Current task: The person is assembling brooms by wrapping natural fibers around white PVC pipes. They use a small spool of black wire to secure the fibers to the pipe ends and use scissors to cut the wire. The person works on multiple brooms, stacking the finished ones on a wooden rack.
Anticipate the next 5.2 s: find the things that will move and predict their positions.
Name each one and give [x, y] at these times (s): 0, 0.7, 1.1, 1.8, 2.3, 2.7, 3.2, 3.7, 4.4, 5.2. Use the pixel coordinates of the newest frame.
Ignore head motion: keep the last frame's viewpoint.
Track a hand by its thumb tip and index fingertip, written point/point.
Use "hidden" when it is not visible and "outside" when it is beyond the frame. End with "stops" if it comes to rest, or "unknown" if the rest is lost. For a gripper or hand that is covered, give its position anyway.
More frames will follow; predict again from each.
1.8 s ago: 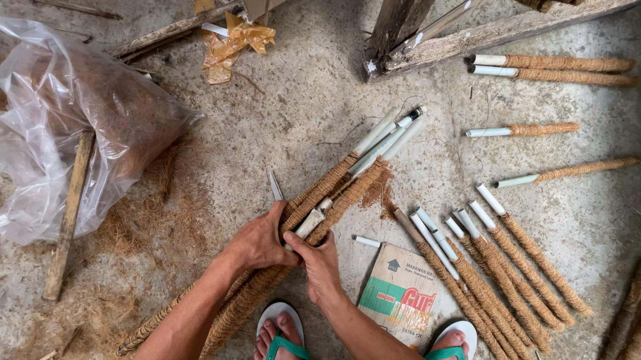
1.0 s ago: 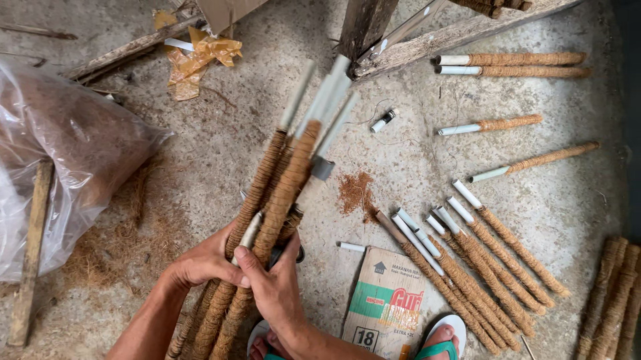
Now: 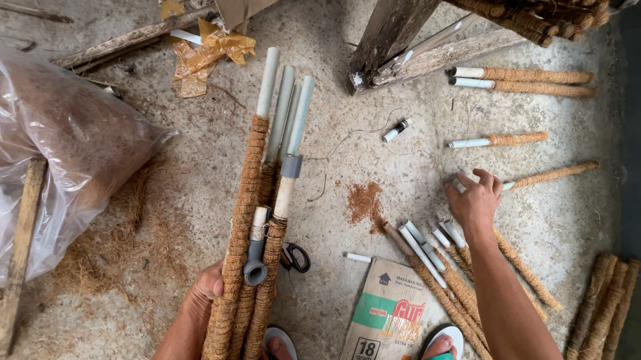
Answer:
bundle of fiber-wrapped PVC pipes: [256, 230] [267, 238] [268, 237] [288, 236] [304, 242] [314, 240] [331, 252] [344, 297] [354, 301] [350, 303]
left hand: [217, 290]/[268, 260] [225, 297]/[267, 251] [226, 296]/[271, 252] [246, 289]/[284, 247] [261, 293]/[303, 257] [276, 288]/[307, 252] [305, 296]/[318, 271] [324, 324]/[339, 274] [330, 338]/[337, 288] [328, 342]/[344, 281]
right hand: [451, 190]/[458, 179] [420, 165]/[420, 151] [407, 159]/[409, 155] [322, 267]/[313, 257] [319, 292]/[320, 285] [332, 317]/[337, 305] outside [318, 287]/[323, 276] [325, 259]/[331, 250] [350, 266]/[360, 252]

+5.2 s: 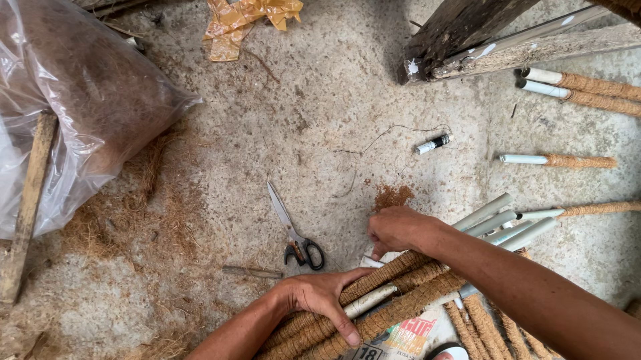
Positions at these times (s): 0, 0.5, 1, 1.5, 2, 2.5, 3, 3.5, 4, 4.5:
bundle of fiber-wrapped PVC pipes: [376, 302] [370, 291] [359, 254] [338, 230] [344, 271] [342, 309] [330, 274] [328, 288] [322, 327] outside
small spool of black wire: [434, 144] [434, 144] [434, 144] [434, 144] [434, 144] [434, 144] [442, 225] [481, 223] [579, 153] [467, 141]
left hand: [354, 340]/[367, 275] [346, 324]/[353, 270] [316, 298]/[337, 271] [299, 270]/[320, 234] [336, 310]/[350, 263] [331, 339]/[351, 305] [308, 307]/[322, 264] [310, 319]/[315, 270] [317, 352]/[327, 304] outside
right hand: [376, 262]/[389, 250] [461, 291]/[466, 299] [345, 278]/[346, 254] [369, 293]/[368, 284] [378, 343]/[368, 326] [384, 344]/[391, 336] [483, 322]/[478, 318] [518, 265]/[509, 257] [552, 212]/[552, 194] [427, 188]/[438, 181]

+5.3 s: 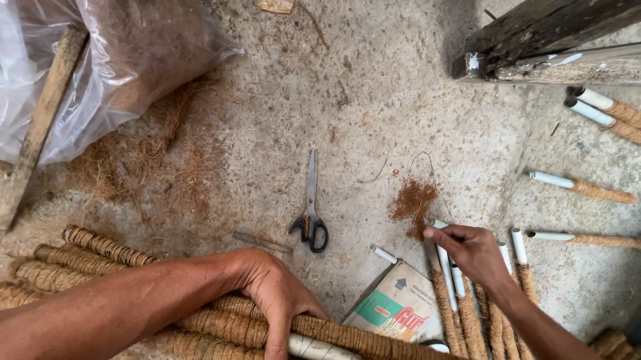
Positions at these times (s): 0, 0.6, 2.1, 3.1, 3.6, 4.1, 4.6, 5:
bundle of fiber-wrapped PVC pipes: [265, 328] [327, 323] [304, 246] [297, 288] [294, 281] [275, 309] [272, 315] [320, 271]
small spool of black wire: [444, 229] [446, 215] hidden [444, 267] [433, 234] [409, 262] [418, 296] [393, 280]
left hand: outside/[325, 355] outside/[371, 330] [331, 261]/[346, 238] [339, 304]/[352, 297] [337, 297]/[347, 289] [298, 347]/[337, 336] [281, 348]/[333, 332] [317, 294]/[342, 255]
right hand: [430, 234]/[434, 240] [393, 197]/[396, 213] [404, 347]/[402, 328] [406, 333]/[392, 317] [375, 304]/[371, 285] [389, 277]/[384, 280] [395, 304]/[391, 312] [343, 271]/[339, 259]

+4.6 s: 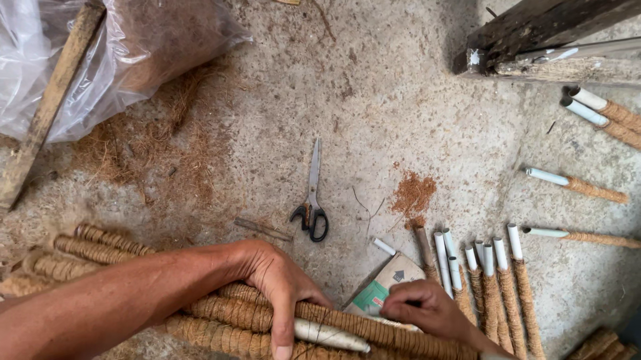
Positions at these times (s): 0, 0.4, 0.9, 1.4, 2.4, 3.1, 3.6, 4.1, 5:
bundle of fiber-wrapped PVC pipes: [265, 320] [322, 278] [335, 240] [321, 217] [316, 217] [323, 227] [314, 218] [310, 215] [318, 217]
small spool of black wire: [413, 302] [391, 288] [364, 271] [340, 255] [338, 271] [341, 275] [344, 255] [338, 250] [337, 257]
left hand: [275, 355]/[327, 338] [313, 299]/[337, 260] [318, 262]/[346, 228] [308, 232]/[315, 183] [324, 237]/[321, 187] [331, 250]/[324, 182] [332, 239]/[342, 172] [323, 233]/[343, 180] [329, 238]/[335, 177]
right hand: [390, 310]/[386, 318] [338, 276]/[334, 264] [336, 254]/[335, 239] [343, 247]/[339, 239] [331, 263]/[327, 272] [328, 269]/[330, 286] [334, 247]/[331, 263] [336, 240]/[329, 237] [327, 262]/[334, 252]

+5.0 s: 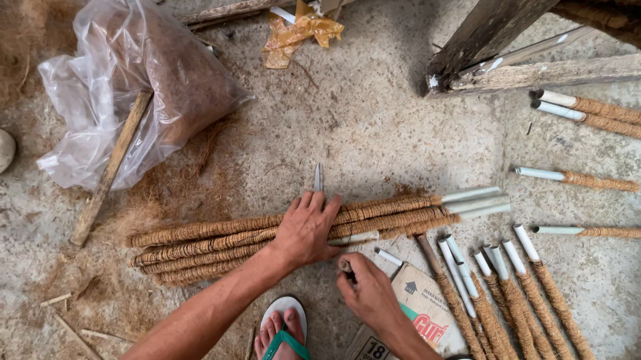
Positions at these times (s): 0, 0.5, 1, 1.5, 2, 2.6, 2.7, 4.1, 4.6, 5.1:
left hand: [339, 254]/[335, 198] [315, 198]/[322, 197] [288, 198]/[292, 195] [322, 192]/[304, 206] [325, 189]/[318, 192] [297, 212]/[290, 200] [286, 225]/[277, 210] [143, 305]/[132, 270] [13, 30]/outside outside
right hand: [339, 275]/[344, 266] [341, 277]/[336, 259] [339, 278]/[339, 259] [340, 285]/[336, 264] [337, 283]/[333, 265] [329, 247]/[312, 245] [321, 239]/[306, 234] unknown

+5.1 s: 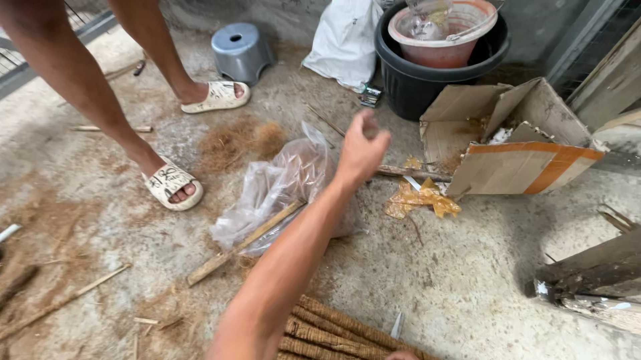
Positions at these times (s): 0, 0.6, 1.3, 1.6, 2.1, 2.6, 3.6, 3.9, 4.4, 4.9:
bundle of fiber-wrapped PVC pipes: [335, 338] outside outside outside outside stops
small spool of black wire: hidden outside outside outside outside outside outside outside [468, 354] [466, 358]
left hand: [385, 135]/[369, 112] [402, 359]/[419, 350] outside outside outside outside outside outside outside outside
right hand: outside/[392, 352] outside outside outside outside outside outside outside outside/[444, 335] outside/[440, 338]

